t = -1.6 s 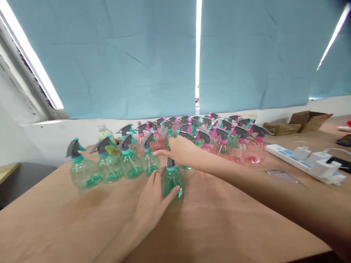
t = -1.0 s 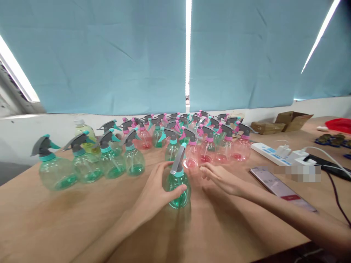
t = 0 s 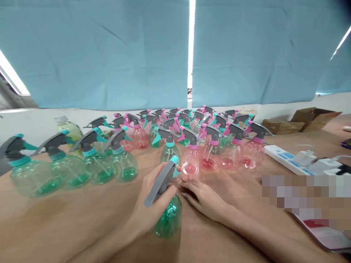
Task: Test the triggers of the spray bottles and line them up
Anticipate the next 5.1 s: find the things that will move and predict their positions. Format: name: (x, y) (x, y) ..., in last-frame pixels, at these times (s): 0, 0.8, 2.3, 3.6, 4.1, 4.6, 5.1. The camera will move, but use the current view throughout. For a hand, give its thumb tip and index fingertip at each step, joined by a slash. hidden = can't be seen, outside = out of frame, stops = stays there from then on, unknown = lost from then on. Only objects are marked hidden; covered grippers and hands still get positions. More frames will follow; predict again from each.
left hand: (173, 186)/(174, 184) (173, 184)/(177, 181) (174, 185)/(179, 182) (173, 185)/(181, 174) (174, 184)/(182, 174) (173, 184)/(177, 183) (174, 183)/(179, 182)

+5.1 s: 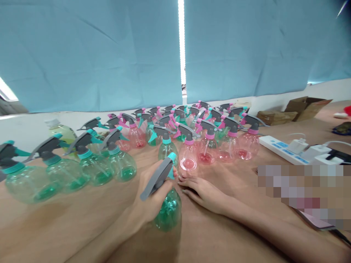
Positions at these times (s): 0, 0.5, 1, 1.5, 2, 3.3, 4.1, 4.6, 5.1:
left hand: (171, 179)/(176, 178) (169, 181)/(179, 167) (169, 181)/(178, 160) (173, 180)/(181, 163) (171, 179)/(178, 173) (171, 180)/(180, 163) (169, 178)/(176, 172) (168, 179)/(172, 176) (168, 178)/(175, 168)

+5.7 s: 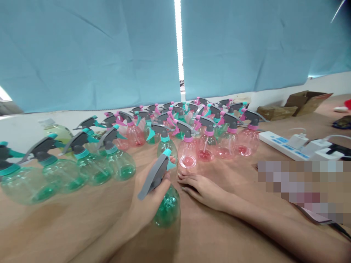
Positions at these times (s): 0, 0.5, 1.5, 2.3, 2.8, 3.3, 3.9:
green spray bottle: (165, 197) (167, 197) (142, 190) (141, 164) (142, 161) (142, 158) (140, 156)
green spray bottle: (166, 145) (166, 145) (166, 145) (163, 153) (167, 164) (185, 162) (186, 159)
left hand: (167, 174)/(173, 163) (169, 173)/(170, 162) (147, 185)/(141, 179) (144, 160)/(135, 152) (145, 157)/(136, 147) (144, 154)/(134, 142) (146, 163)/(129, 145)
right hand: (184, 189)/(176, 186) (184, 189)/(176, 185) (183, 183)/(176, 179) (154, 134)/(159, 129) (161, 139)/(163, 139) (181, 139)/(183, 138) (182, 137)/(185, 133)

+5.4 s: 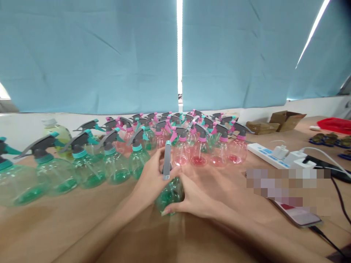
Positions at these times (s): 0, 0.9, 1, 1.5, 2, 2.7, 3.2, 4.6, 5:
green spray bottle: (169, 188) (164, 191) (164, 191) (163, 194) (165, 193) stops
left hand: (179, 166)/(172, 151) (171, 172)/(173, 166) (171, 172)/(172, 168) (172, 172)/(173, 171) (173, 173)/(171, 172) (174, 175)/(175, 171) (179, 170)/(181, 163) (175, 172)/(172, 174) (175, 172)/(170, 174)
right hand: (163, 216)/(166, 177) (185, 207)/(183, 183) (185, 202)/(182, 183) (177, 188)/(174, 179) stops

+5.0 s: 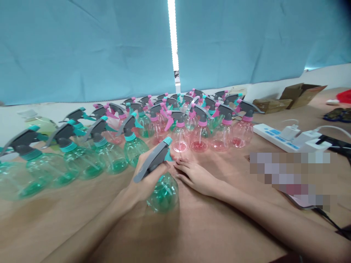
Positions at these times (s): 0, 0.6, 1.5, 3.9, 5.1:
left hand: (169, 164)/(163, 166) (170, 163)/(169, 163) (168, 165)/(177, 148) unknown

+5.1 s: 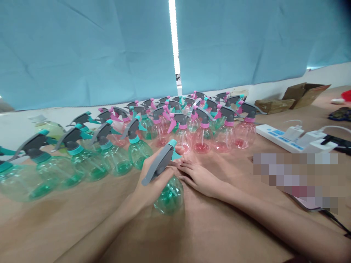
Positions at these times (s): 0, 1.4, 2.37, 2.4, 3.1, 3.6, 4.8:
right hand: (179, 178)/(175, 170) (179, 178)/(175, 169) (180, 178)/(175, 170) (180, 178)/(175, 170) (179, 178)/(176, 170) (179, 178)/(175, 170) (182, 172)/(175, 170)

